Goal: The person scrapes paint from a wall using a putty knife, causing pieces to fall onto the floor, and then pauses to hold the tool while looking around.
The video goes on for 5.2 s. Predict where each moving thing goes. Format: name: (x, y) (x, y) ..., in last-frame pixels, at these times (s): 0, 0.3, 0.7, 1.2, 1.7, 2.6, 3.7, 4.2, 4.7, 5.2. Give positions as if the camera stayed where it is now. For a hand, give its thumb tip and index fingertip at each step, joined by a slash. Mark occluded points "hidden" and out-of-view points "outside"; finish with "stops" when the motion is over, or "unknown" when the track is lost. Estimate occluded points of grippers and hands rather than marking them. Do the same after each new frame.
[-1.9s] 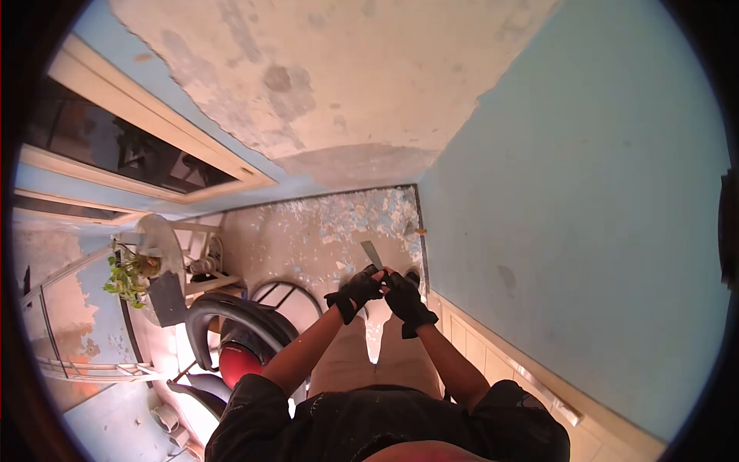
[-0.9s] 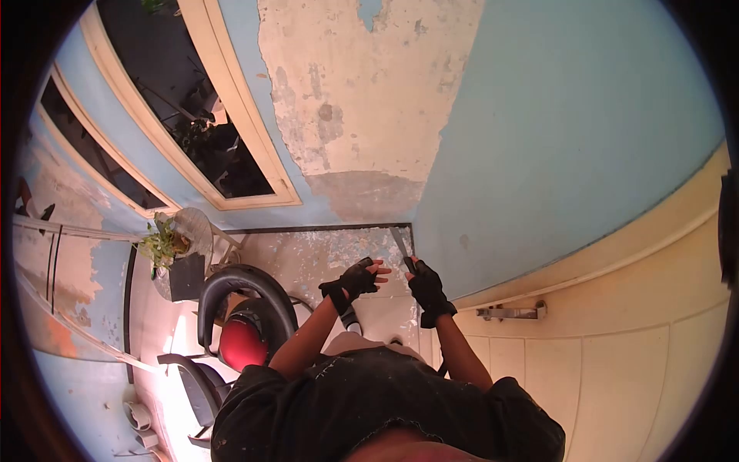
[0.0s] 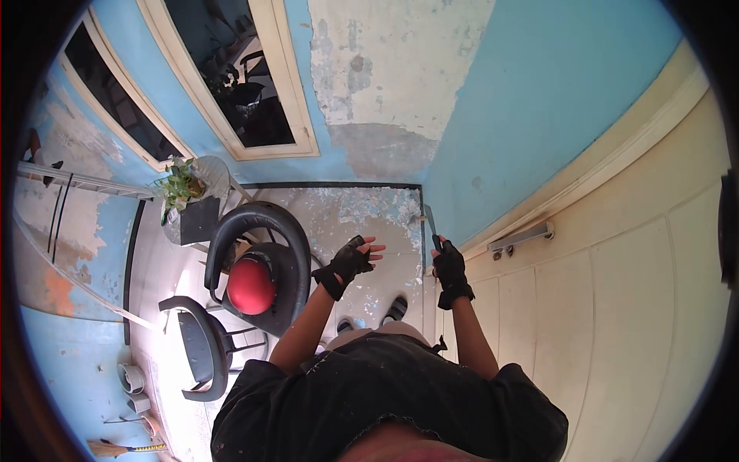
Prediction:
narrow metal putty knife: (433, 229) (382, 249) (384, 260) (410, 245) (438, 214) (439, 155) (406, 168) (393, 165) (399, 168) (407, 170)
left hand: (367, 243)/(374, 237) (331, 269)/(340, 261) (324, 276)/(333, 268) (349, 253)/(358, 248) (381, 226)/(387, 224) (396, 141)/(401, 146) (404, 132)/(404, 138) (387, 159)/(384, 168) (396, 168)/(399, 174) (406, 171)/(407, 175)
right hand: (433, 250)/(438, 235) (386, 274)/(390, 257) (385, 284)/(390, 267) (410, 269)/(414, 253) (439, 232)/(440, 222) (438, 168)/(439, 165) (395, 167)/(400, 172) (389, 167)/(389, 167) (396, 169)/(396, 169) (404, 174)/(403, 174)

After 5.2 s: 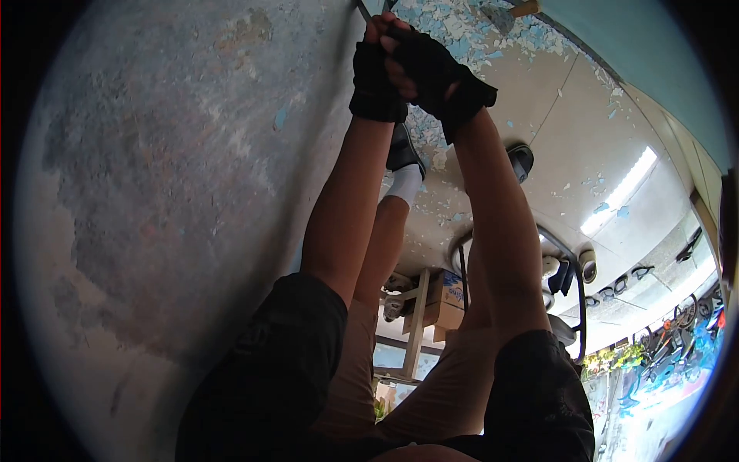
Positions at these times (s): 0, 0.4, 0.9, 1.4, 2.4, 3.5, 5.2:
narrow metal putty knife: (366, 14) outside outside (372, 18) (381, 28) (387, 5) outside
left hand: (370, 19)/(391, 20) outside/(382, 3) (384, 0)/(395, 11) (371, 18)/(378, 23) (372, 32)/(383, 37) (379, 11)/(389, 17) (368, 4)/(383, 9)
right hand: (390, 37)/(387, 38) (398, 14)/(389, 11) (402, 13)/(394, 9) (389, 36)/(385, 31) (396, 56)/(387, 45) (412, 47)/(401, 24) (387, 36)/(382, 25)

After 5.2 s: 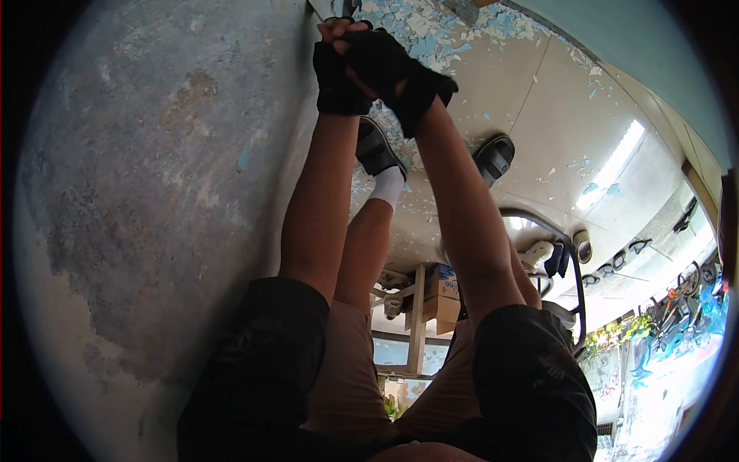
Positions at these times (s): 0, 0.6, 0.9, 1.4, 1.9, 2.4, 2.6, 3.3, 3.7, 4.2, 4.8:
narrow metal putty knife: (318, 16) hidden hidden hidden (298, 9) hidden hidden hidden hidden hidden hidden
left hand: (317, 23)/(332, 26) outside outside outside (306, 12)/(328, 5) (331, 6)/(344, 0) (319, 1)/outside outside outside outside outside
right hand: (340, 54)/(333, 43) outside/(338, 4) outside/(326, 1) outside (321, 40)/(312, 25) (336, 30)/(334, 28) (330, 21)/(328, 11) (344, 6)/outside (320, 3)/outside outside (312, 1)/(310, 3)

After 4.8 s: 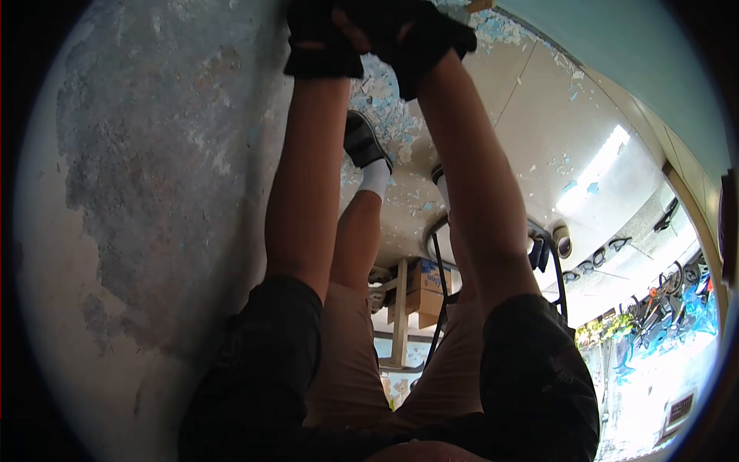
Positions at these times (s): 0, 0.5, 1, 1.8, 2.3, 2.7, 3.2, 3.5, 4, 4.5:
narrow metal putty knife: hidden (326, 15) hidden hidden (343, 38) hidden hidden hidden hidden hidden
left hand: outside (330, 16)/(343, 11) (347, 15)/(354, 21) (359, 10)/(377, 7) (345, 39)/(359, 35) (343, 31)/(352, 26) (338, 36)/(352, 29) (344, 10)/(357, 7) (339, 6)/(351, 2) (343, 1)/outside
right hand: outside (347, 29)/(338, 20) (361, 20)/(351, 15) (354, 34)/(351, 17) (351, 46)/(344, 48) (359, 31)/(352, 36) (356, 39)/(340, 39) (360, 24)/(345, 23) (354, 16)/(343, 15) (356, 12)/(347, 8)

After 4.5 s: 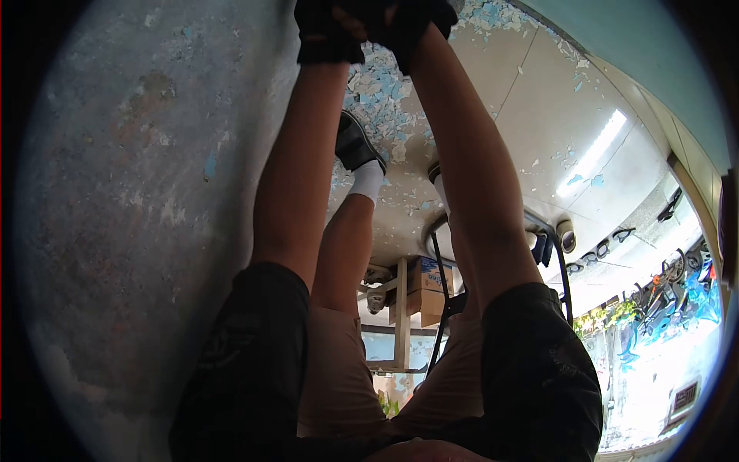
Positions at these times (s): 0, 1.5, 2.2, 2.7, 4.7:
right hand: (327, 2)/outside outside outside (321, 10)/(307, 3) (332, 15)/(321, 1)

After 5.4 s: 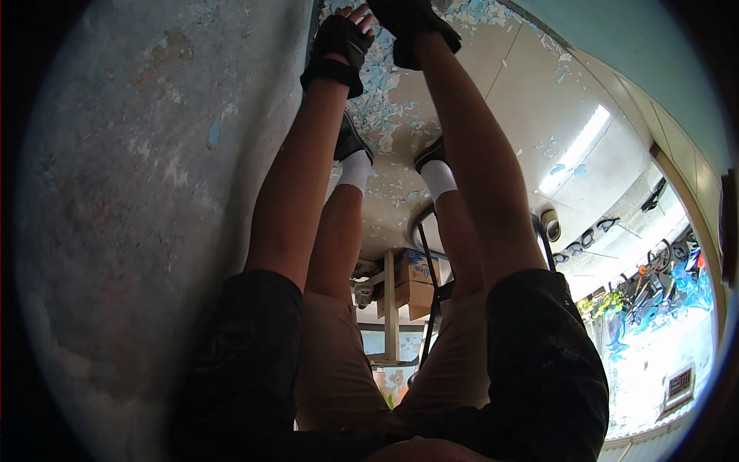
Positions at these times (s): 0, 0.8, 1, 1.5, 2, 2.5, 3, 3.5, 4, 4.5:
narrow metal putty knife: hidden outside outside (544, 152) (586, 294) (619, 338) (589, 352) (601, 361) hidden hidden
left hand: (338, 12)/(352, 7) (371, 101)/(382, 98) (383, 120)/(388, 118) (440, 218)/(442, 202) unknown
right hand: (378, 3)/outside (467, 6)/outside (474, 8)/outside (527, 194)/(527, 166) (565, 307)/(566, 293) (600, 350)/(605, 336) (573, 363)/(578, 347) (573, 380)/(580, 359) unknown

